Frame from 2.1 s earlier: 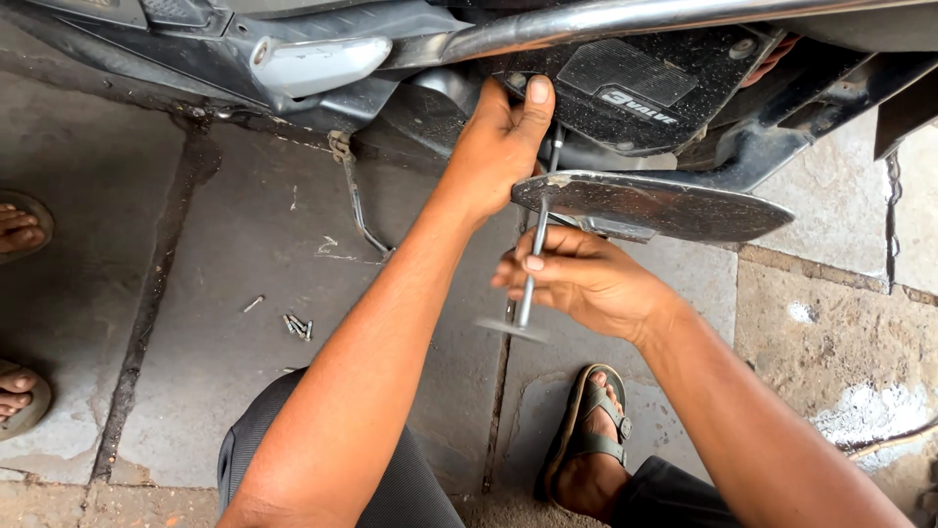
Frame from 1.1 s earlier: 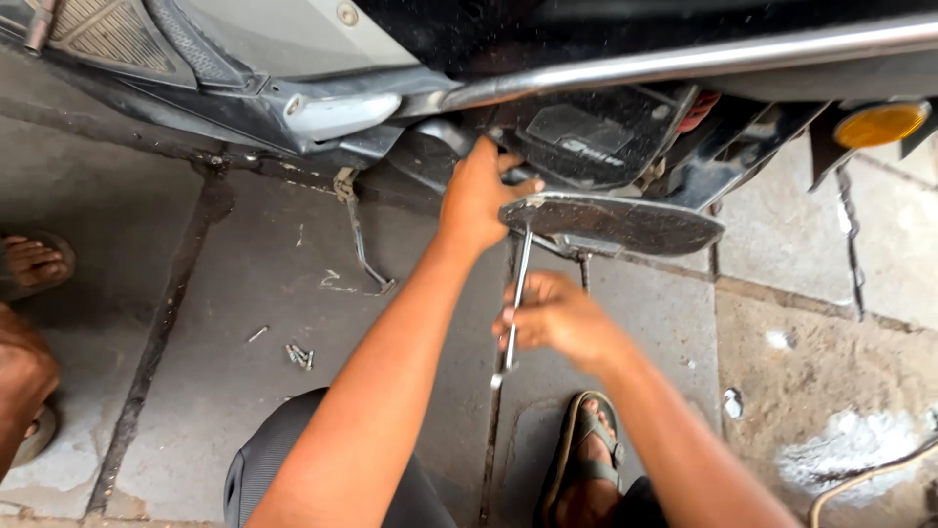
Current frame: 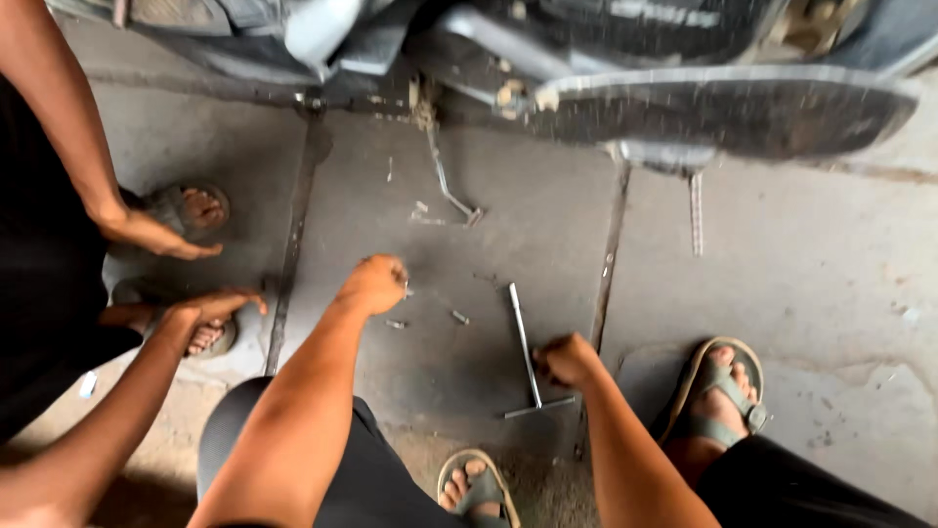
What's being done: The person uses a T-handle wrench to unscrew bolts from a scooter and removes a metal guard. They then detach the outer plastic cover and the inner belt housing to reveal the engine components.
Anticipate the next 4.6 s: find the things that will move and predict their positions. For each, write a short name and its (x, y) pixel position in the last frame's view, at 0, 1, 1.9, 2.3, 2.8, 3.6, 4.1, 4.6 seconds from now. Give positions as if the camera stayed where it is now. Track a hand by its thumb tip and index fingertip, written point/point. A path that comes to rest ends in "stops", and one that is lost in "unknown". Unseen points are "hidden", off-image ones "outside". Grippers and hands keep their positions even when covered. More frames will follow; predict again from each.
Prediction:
grey metal belt housing cover with kick-start lever: (586, 88) (614, 43) (623, 47) (623, 73) (610, 102) (577, 134) (554, 150) (555, 148)
left hand: (408, 280)/(403, 277) outside/(634, 0) outside outside/(581, 34) outside (467, 41)/(451, 42) (476, 51)/(473, 49) (473, 42)/(481, 61)
right hand: (535, 351)/(535, 361) (676, 125)/(718, 124) (711, 130)/(718, 139) (717, 145)/(724, 125) (639, 199)/(650, 240) (614, 244)/(607, 253) (572, 268)/(567, 275) (594, 273)/(574, 313)

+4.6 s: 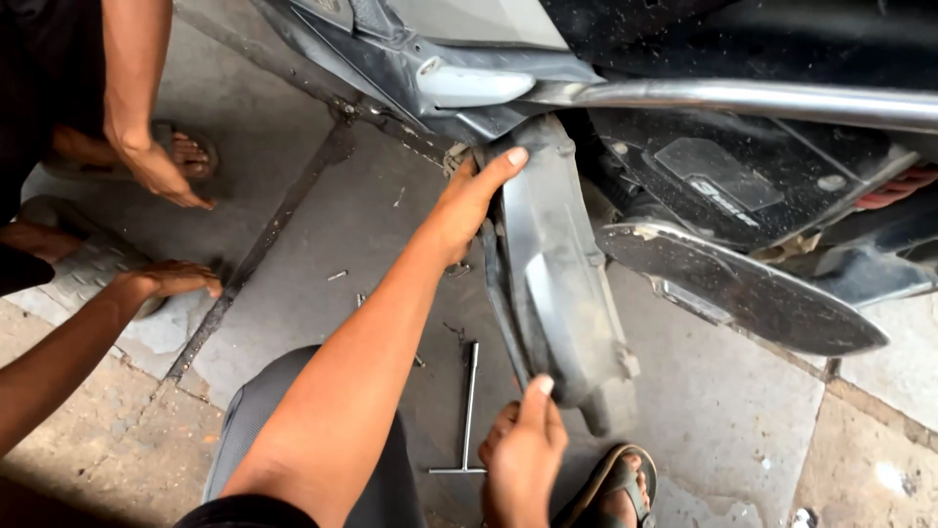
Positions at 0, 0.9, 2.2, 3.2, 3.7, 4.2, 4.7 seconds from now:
grey metal belt housing cover with kick-start lever: (561, 271) (548, 245) (570, 261) (611, 340) (594, 367) (647, 402) (679, 408)
left hand: (516, 154)/(498, 157) (490, 209)/(491, 222) (508, 203)/(511, 225) (560, 333)/(558, 341) (504, 359)/(501, 357) (532, 358)/(542, 383) (550, 365)/(561, 383)
right hand: (544, 375)/(514, 405) (550, 348)/(535, 371) (569, 365)/(550, 394) (621, 454)/(625, 449) (628, 449)/(636, 445) (666, 495)/(689, 517) outside/(694, 527)

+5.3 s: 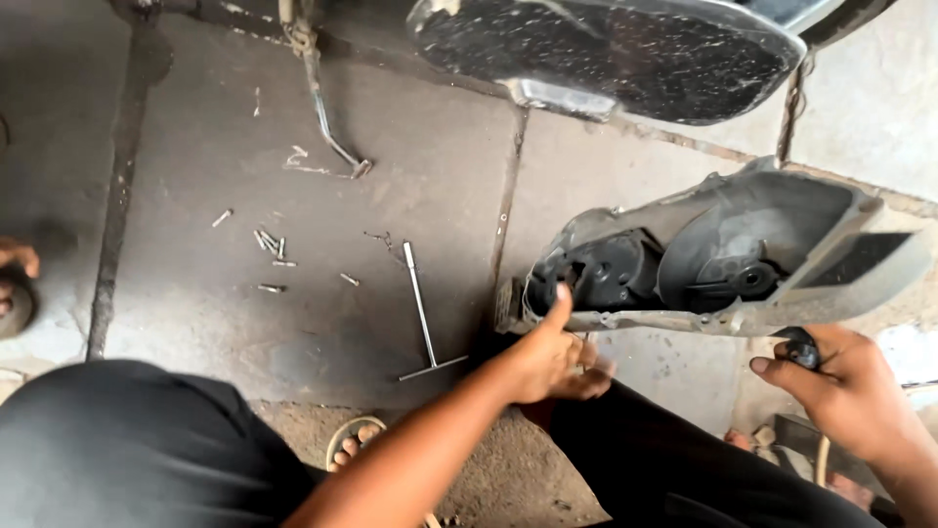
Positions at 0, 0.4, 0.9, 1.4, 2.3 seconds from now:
grey metal belt housing cover with kick-start lever: (711, 264) (701, 277) (721, 296) (708, 314) (683, 324)
left hand: (553, 287)/(587, 341) (579, 342)/(543, 276) (585, 361)/(551, 324) (572, 394)/(565, 320) (551, 384)/(567, 306)
right hand: (761, 367)/(787, 374) (742, 372)/(766, 379) (780, 386)/(781, 359) (751, 386)/(758, 389) (712, 346)/(704, 325)

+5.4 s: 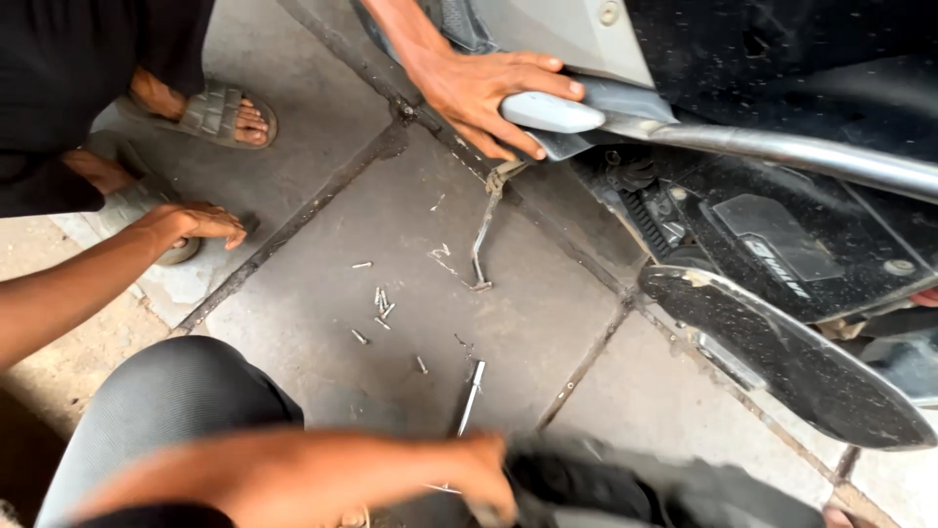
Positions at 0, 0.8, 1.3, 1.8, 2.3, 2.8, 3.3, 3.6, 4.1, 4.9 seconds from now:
grey metal belt housing cover with kick-start lever: (660, 496) (319, 335) (235, 320) (205, 301) (164, 358) (255, 339) stops
left hand: (503, 506)/(488, 464) (193, 456)/(212, 427) (237, 181)/(251, 188) (205, 194)/(207, 204) (248, 222)/(231, 219) (245, 225)/(234, 213) (233, 227)/(223, 206) (131, 383)/(120, 339) (242, 365)/(224, 338) (298, 349)/(271, 329)
right hand: outside/(803, 497) (388, 212)/(419, 230) (239, 210)/(281, 200) (260, 253)/(290, 252) (142, 298)/(146, 299) (321, 293)/(318, 289) (681, 170)/(609, 161) (685, 149)/(617, 132) (676, 137)/(606, 129) (668, 152)/(598, 145)

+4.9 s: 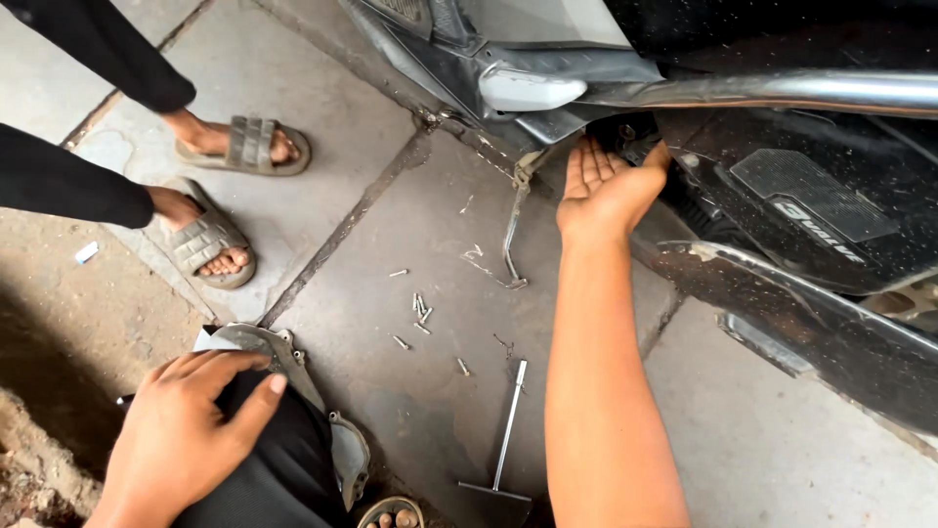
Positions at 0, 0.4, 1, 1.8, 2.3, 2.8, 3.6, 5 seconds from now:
left hand: (287, 383)/(263, 362) (613, 158)/(582, 153) (626, 114)/(605, 133) (620, 127)/(617, 135) (612, 95)/(633, 130) (624, 107)/(637, 127) (637, 120)/(631, 119) (644, 149)/(622, 127)
right hand: (673, 144)/(601, 142) (651, 141)/(592, 136) (664, 148)/(612, 133) (658, 147)/(609, 140) (657, 119)/(603, 157) (645, 116)/(590, 138) (640, 122)/(646, 113) (617, 140)/(637, 128)

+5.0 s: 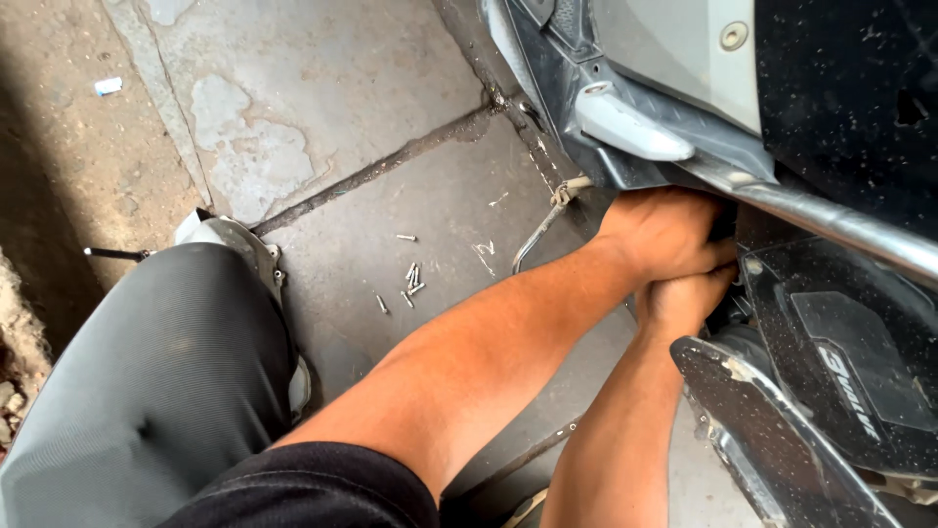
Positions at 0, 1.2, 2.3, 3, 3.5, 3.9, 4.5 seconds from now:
left hand: (739, 251)/(721, 213) (753, 258)/(730, 209) (757, 231)/(717, 206) (712, 248)/(712, 194) (452, 380)/(456, 322) (493, 391)/(503, 322) (495, 390)/(500, 323)
right hand: (706, 223)/(726, 216) (728, 248)/(713, 209) (725, 263)/(694, 251) (711, 247)/(689, 221) (759, 267)/(721, 222) (785, 239)/(748, 204) (786, 261)/(740, 221)

